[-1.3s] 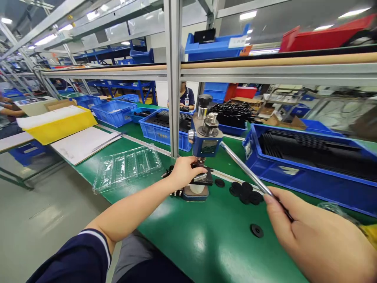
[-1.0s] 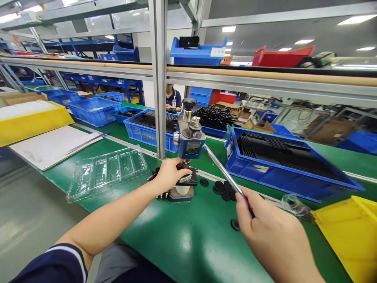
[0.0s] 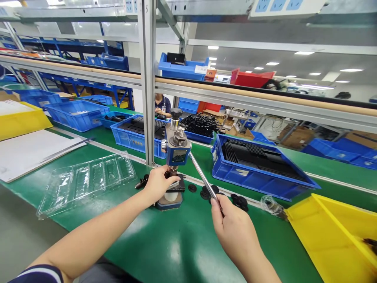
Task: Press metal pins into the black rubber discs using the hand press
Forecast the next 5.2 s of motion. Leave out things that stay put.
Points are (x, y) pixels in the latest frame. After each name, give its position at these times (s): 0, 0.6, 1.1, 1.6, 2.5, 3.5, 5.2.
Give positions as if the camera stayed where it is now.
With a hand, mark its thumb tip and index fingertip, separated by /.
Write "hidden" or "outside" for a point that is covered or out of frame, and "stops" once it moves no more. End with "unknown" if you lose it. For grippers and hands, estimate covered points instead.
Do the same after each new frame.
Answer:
steel press lever with red knob: (206, 182) (206, 184) (204, 181) (244, 174) (219, 137) stops
black disc and pin assembly: (170, 173) (171, 174) (170, 174) (173, 198) (168, 243) (168, 248) (306, 269)
left hand: (179, 177)/(175, 174) (179, 177)/(174, 174) (180, 177)/(174, 174) (171, 194)/(171, 192) (163, 235)/(168, 233) (163, 233)/(168, 250) unknown
right hand: (213, 202)/(213, 202) (212, 202)/(212, 203) (211, 201)/(212, 203) (239, 219)/(286, 193) (176, 249)/(175, 249) (177, 253)/(175, 257) (288, 262)/(305, 258)

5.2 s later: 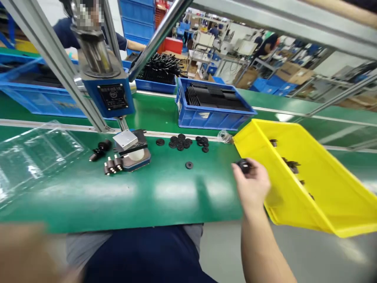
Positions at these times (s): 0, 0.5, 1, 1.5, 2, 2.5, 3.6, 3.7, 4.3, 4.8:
metal pin with dark sleeve: (107, 169) (107, 169) (107, 169) (108, 160) (103, 162) (142, 187) (145, 188) (144, 190) (146, 190) (142, 189)
flat black rubber disc: hidden hidden hidden hidden hidden (181, 139) (161, 176) (156, 177) (154, 186) (146, 188)
right hand: (234, 167)/(245, 160) (259, 167)/(269, 162) (187, 168)/(193, 161) (190, 168)/(194, 162) (191, 168)/(194, 164) (174, 152)/(178, 143) (154, 177)/(158, 175) (154, 179)/(154, 175) (152, 188)/(146, 181) (147, 198)/(142, 184)

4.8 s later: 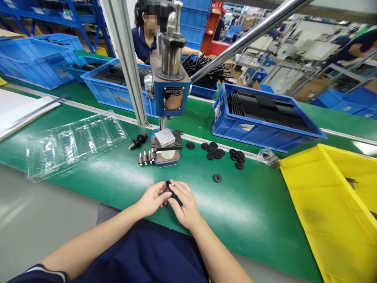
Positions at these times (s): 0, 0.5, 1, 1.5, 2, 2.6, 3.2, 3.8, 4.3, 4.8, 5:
black rubber disc with raised hub: (217, 178) (204, 181) (181, 181) (185, 181) (183, 180) (183, 178) (172, 188) (171, 191) stops
left hand: (172, 192)/(172, 191) (172, 192)/(170, 189) (172, 192)/(170, 188) (172, 191)/(170, 188) (173, 189)/(171, 186) (171, 191)/(167, 186) (169, 194)/(173, 186) (168, 194)/(173, 187) (166, 195)/(172, 187) stops
right hand: (171, 200)/(170, 185) (203, 182)/(204, 178) (180, 180)/(179, 175) (179, 182)/(185, 175) (178, 182)/(185, 175) (178, 182)/(183, 174) (169, 193)/(173, 181) (169, 194)/(173, 184) (168, 193)/(172, 184) stops

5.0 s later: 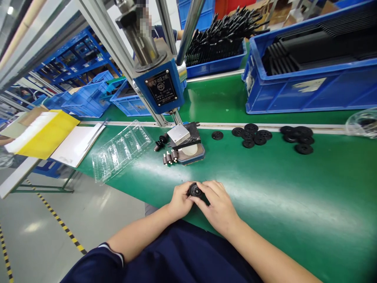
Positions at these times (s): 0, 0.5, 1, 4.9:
steel press lever with red knob: (190, 30) (190, 30) (190, 30) (218, 114)
metal pin with dark sleeve: (194, 191) (196, 187) (169, 155) (172, 126)
flat black rubber disc: (193, 189) (200, 185) (180, 159) (175, 123)
black rubber disc with raised hub: (196, 191) (203, 185) (182, 160) hidden
left hand: (192, 196)/(200, 187) (203, 193)/(197, 186) (177, 159)/(172, 150) (183, 125)/(178, 126)
right hand: (195, 196)/(196, 185) (210, 181)/(205, 177) (212, 175)/(209, 173) (239, 145)/(244, 133)

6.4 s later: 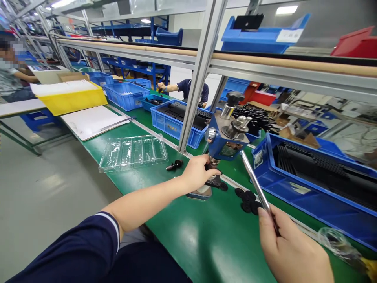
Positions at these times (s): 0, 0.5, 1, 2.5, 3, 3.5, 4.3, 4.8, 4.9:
steel press lever with red knob: (258, 187) (253, 188) (343, 128) stops
metal pin with dark sleeve: (209, 166) (207, 166) (205, 225) (206, 252) hidden hidden hidden hidden hidden
flat black rubber disc: (213, 166) (210, 166) (204, 224) (208, 254) hidden hidden hidden hidden hidden
black rubber disc with raised hub: hidden hidden (207, 226) (210, 257) hidden hidden hidden hidden hidden
metal pin with dark sleeve: hidden hidden (178, 185) (178, 185) (173, 184) (173, 185) (177, 187) (168, 184) (169, 184)
left hand: (222, 173)/(210, 169) (222, 171)/(210, 167) (204, 212)/(204, 217) (207, 241)/(203, 246) (175, 184)/(173, 181) (180, 185)/(175, 185) (177, 184)/(172, 181) (172, 181)/(165, 178) (172, 181)/(166, 179)
right hand: (260, 213)/(262, 206) (261, 218)/(269, 200) (219, 247)/(229, 223) (207, 261)/(206, 241) unknown

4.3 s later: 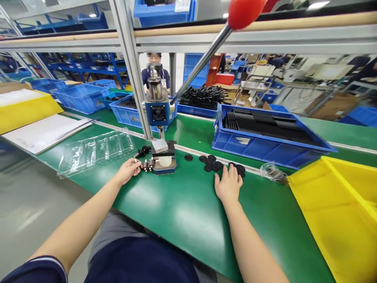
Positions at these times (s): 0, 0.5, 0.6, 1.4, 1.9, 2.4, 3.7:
metal pin with dark sleeve: (138, 164) (131, 164) (132, 164) (153, 182) (168, 174) (162, 171) (168, 166)
flat black rubber disc: hidden (237, 168) (237, 169) (240, 173) (196, 177) (178, 179) (174, 177)
black rubber disc with raised hub: hidden hidden hidden (230, 179) (230, 179) (230, 179) (196, 186)
left hand: (142, 163)/(138, 163) (138, 162)/(133, 162) (139, 163)/(134, 163) (158, 188)/(157, 182) (178, 187)/(179, 186) (174, 182)/(173, 188) (175, 181)/(175, 181)
right hand: (218, 174)/(225, 166) (241, 170)/(241, 166) (240, 171)/(240, 167) (237, 169)/(241, 172) (195, 173)/(198, 175) (179, 184)/(177, 175) (186, 180)/(192, 175)

